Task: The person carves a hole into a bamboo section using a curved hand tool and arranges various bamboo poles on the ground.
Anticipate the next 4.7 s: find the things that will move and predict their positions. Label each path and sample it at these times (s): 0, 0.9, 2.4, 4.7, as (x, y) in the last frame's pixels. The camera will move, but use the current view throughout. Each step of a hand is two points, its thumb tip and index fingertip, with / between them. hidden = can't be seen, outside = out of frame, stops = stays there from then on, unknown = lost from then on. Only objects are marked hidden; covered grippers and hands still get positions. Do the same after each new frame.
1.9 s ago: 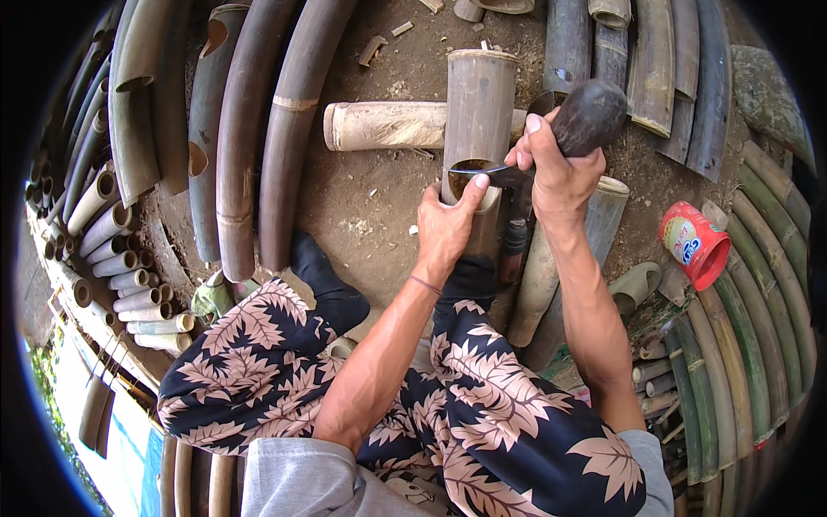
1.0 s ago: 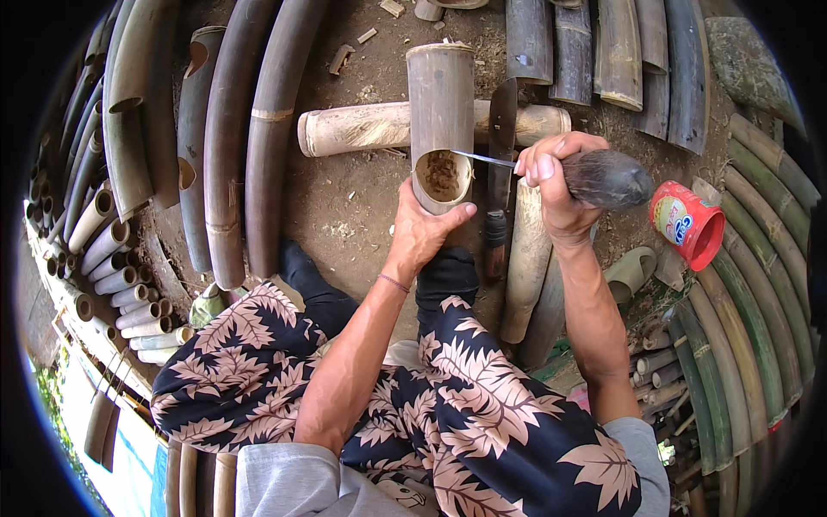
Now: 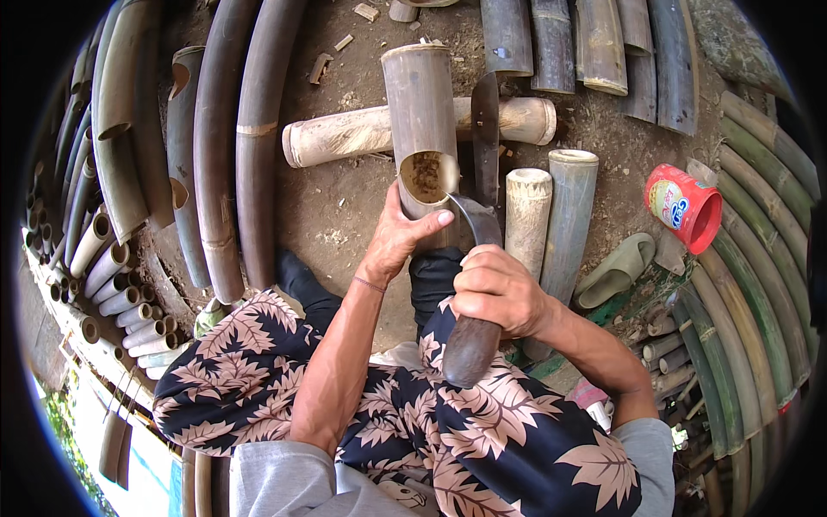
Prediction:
tan bamboo section with two carved holes: (425, 155) (428, 155) (426, 208) (426, 208)
curved carving knife: (485, 278) (491, 247) outside hidden
left hand: (450, 216)/(418, 177) (468, 194)/(406, 182) unknown
right hand: (461, 314)/(462, 299) (477, 285)/(472, 279) (521, 282)/(565, 267) unknown

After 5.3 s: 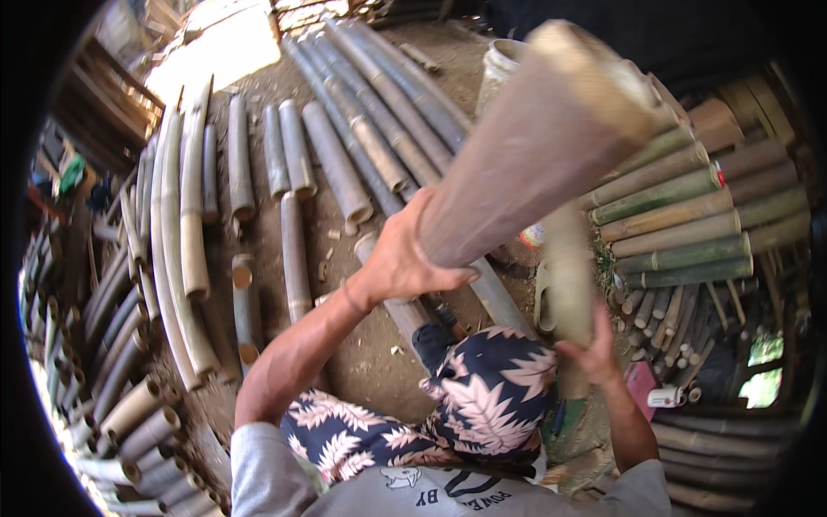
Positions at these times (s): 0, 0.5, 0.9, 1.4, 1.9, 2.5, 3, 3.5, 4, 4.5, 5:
curved carving knife: hidden (505, 256) (525, 231) (440, 342) (488, 265) (511, 268) stops
long dark brown bamboo pole: (485, 200) (430, 229) (426, 245) (434, 245) (422, 253) (403, 266) (406, 282) (362, 270) (392, 173) (420, 106) (415, 109)
bamboo pole with pale shaved end: (362, 129) (362, 129) (362, 129) (362, 129) (362, 129) (362, 129) (362, 129) (362, 129) (362, 129) (362, 129) (361, 147)
left hand: (472, 278)/(455, 189) (439, 297)/(416, 197) (428, 294)/(424, 213) (443, 318)/(433, 207) (425, 333)/(415, 209) (431, 291)/(392, 255) (418, 284)/(381, 251) (373, 268)/(331, 235) (380, 273)/(360, 262) (371, 392)/(354, 392) (389, 397)/(378, 400)
right hand: (566, 349)/(587, 296) (500, 258)/(506, 234) (523, 235)/(521, 203) (457, 336)/(446, 328) (495, 271)/(492, 262) (397, 312)/(394, 227) (390, 310)/(391, 248) (362, 268)/(366, 194) (423, 322)/(426, 273) (436, 158)/(449, 138) (403, 187)/(389, 198)

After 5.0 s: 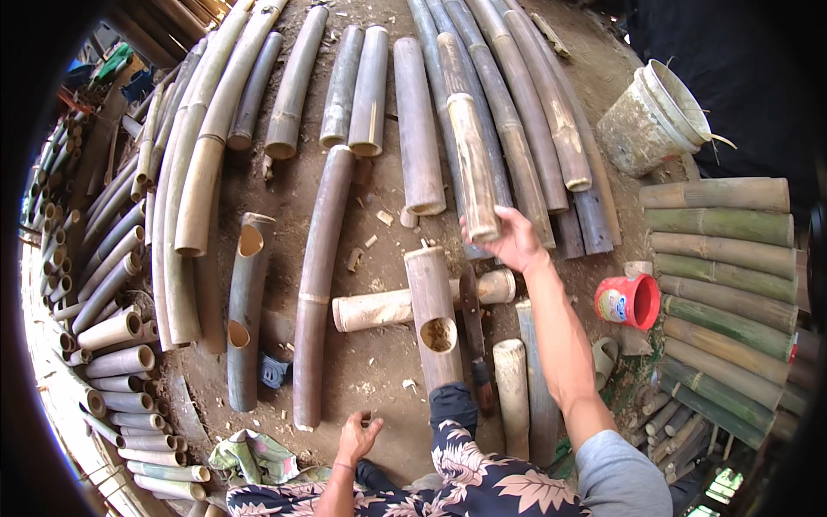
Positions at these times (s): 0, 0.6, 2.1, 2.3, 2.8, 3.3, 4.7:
tan bamboo section with two carved holes: (438, 333) (438, 333) (438, 333) (438, 333) (438, 333) (438, 333) (455, 368)
bamboo pole with pale shaved end: (464, 123) (499, 246) (455, 421) (442, 407) (578, 441) (566, 506) (585, 191)
left hand: (382, 420)/(369, 413) (402, 374)/(389, 363) (362, 411)/(297, 322) (397, 456)/(451, 349) (556, 499)/(549, 441) outside/(565, 495) (475, 441)/(440, 424)
right hand: (500, 202)/(475, 203) (521, 317)/(500, 315) (562, 493)/(527, 435) (535, 474)/(475, 433) (478, 446)/(478, 405) (477, 425)/(476, 394) (579, 273)/(615, 246)

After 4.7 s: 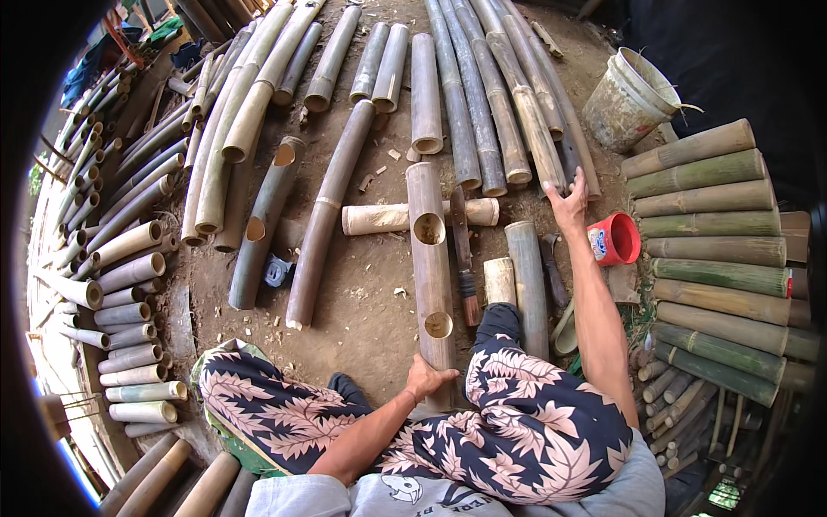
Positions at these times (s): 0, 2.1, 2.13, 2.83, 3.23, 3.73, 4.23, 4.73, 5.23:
tan bamboo section with two carved holes: (433, 278) (456, 95) (455, 92) (448, 72) stops
bamboo pole with pale shaved end: (527, 110) (488, 72) stops
gray-green bamboo section with two holes: (262, 222) (281, 218) (284, 213) (421, 179) (455, 168) (487, 89) (488, 74) stops
left hand: (453, 371)/(420, 358) (286, 260)/(282, 257) (294, 256)/(290, 253) (426, 214)/(408, 203) (384, 211)/(377, 206) (374, 208)/(365, 214) stops
right hand: (537, 187)/(570, 170) (469, 165)/(488, 143) (466, 163)/(487, 137) (411, 271)/(436, 230) (446, 246)/(469, 213) (484, 115)/(511, 101) (410, 145)/(400, 122) (392, 210)/(392, 183) (458, 311)/(479, 275)

